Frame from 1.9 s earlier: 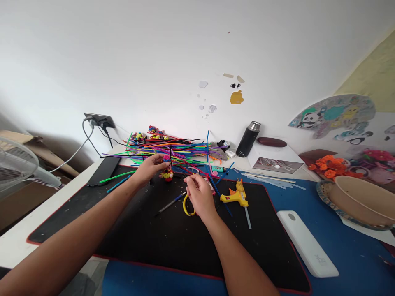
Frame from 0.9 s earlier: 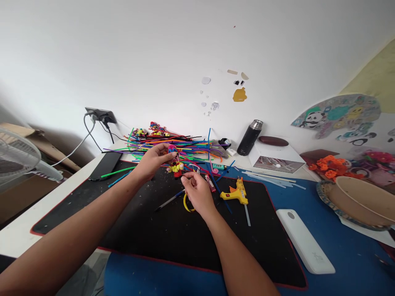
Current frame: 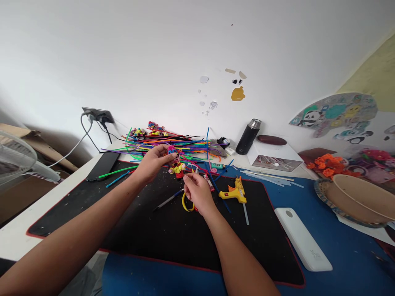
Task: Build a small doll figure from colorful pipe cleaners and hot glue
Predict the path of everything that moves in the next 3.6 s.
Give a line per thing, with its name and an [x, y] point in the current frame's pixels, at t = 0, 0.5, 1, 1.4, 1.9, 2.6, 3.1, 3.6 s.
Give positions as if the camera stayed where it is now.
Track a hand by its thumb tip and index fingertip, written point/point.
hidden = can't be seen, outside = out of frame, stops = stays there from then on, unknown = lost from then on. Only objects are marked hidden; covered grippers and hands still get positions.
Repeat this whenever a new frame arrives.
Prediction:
colorful pipe cleaner doll: [177, 164] [176, 164] [174, 162] [174, 162] [175, 163] [168, 162] stops
left hand: [179, 154]/[174, 153] [178, 154]/[173, 153] [175, 152]/[170, 153] [175, 153]/[170, 154] [176, 154]/[171, 155] [171, 154]/[166, 152] [172, 158]/[168, 154] [171, 154]/[167, 151]

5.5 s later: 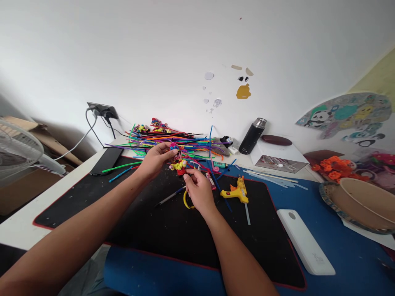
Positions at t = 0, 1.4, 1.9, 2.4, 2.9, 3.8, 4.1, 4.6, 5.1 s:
left hand: [180, 151]/[175, 150] [189, 160]/[184, 151] [190, 161]/[185, 153] [188, 161]/[183, 152] [185, 153]/[179, 147] [185, 153]/[179, 148] [186, 154]/[180, 148] [182, 152]/[177, 148] unknown

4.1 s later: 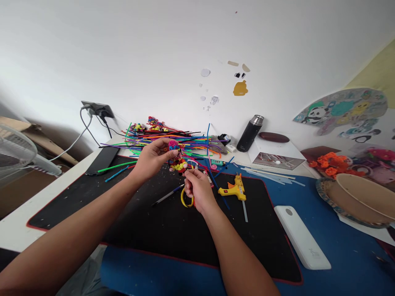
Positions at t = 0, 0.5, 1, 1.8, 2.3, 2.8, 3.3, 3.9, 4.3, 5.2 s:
colorful pipe cleaner doll: [178, 160] [175, 160] [172, 163] [168, 167] [169, 166] [180, 154] [187, 153] stops
right hand: [184, 172]/[185, 176] [182, 172]/[183, 176] [184, 170]/[183, 174] [183, 171]/[182, 176] [182, 171]/[181, 176] [193, 164]/[192, 169] [197, 160]/[193, 169] [192, 163]/[190, 172] [191, 166]/[190, 172] [188, 165]/[186, 171]

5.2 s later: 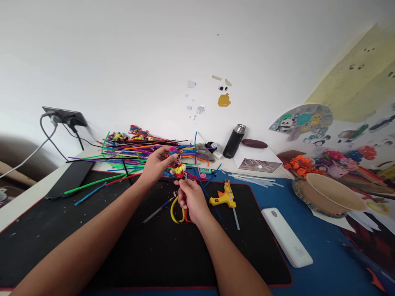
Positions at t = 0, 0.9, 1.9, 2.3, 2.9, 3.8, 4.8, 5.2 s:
colorful pipe cleaner doll: [178, 165] [178, 166] [178, 166] [176, 164] [177, 165] [165, 166] [155, 172] [156, 180]
left hand: [180, 154]/[175, 153] [180, 155]/[176, 154] [179, 155]/[175, 154] [176, 152]/[172, 151] [178, 153]/[174, 153] [165, 155]/[162, 154] [156, 159]/[153, 158] [161, 166]/[157, 163]
right hand: [178, 177]/[175, 183] [180, 175]/[176, 184] [181, 174]/[175, 183] [183, 173]/[175, 184] stops

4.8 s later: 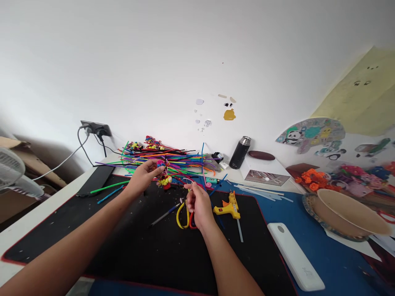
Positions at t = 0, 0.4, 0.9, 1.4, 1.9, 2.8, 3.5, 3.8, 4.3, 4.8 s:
colorful pipe cleaner doll: [165, 177] [165, 184] [165, 189] [165, 188] [163, 191] stops
left hand: [167, 166]/[163, 166] [170, 173]/[167, 170] [172, 179]/[169, 177] [171, 180]/[167, 179] [170, 175]/[168, 171] [174, 180]/[167, 186] [129, 153]/[122, 168] [140, 164]/[137, 155] [142, 158]/[145, 167] [158, 162]/[161, 170]

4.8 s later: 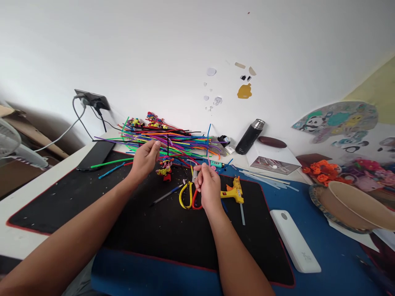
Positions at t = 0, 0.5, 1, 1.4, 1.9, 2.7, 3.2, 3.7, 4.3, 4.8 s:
yellow pipe cleaner: hidden hidden hidden hidden [162, 138] [188, 147] [186, 156] [175, 180] [184, 207] [191, 194]
left hand: [161, 141]/[165, 149] [146, 138]/[152, 147] [124, 134]/[136, 138] [128, 135]/[140, 139] [137, 139]/[148, 146] [144, 140]/[152, 147] [174, 139]/[178, 150] [165, 140]/[168, 153] [168, 161]/[171, 172] [164, 154]/[163, 155]
right hand: [204, 160]/[195, 171] [200, 160]/[194, 174] [186, 153]/[183, 162] [186, 147]/[184, 149] [182, 145]/[182, 144] [212, 156]/[212, 157] [211, 182]/[211, 185] [190, 200]/[191, 205] [167, 182]/[170, 189] [186, 163]/[184, 170]

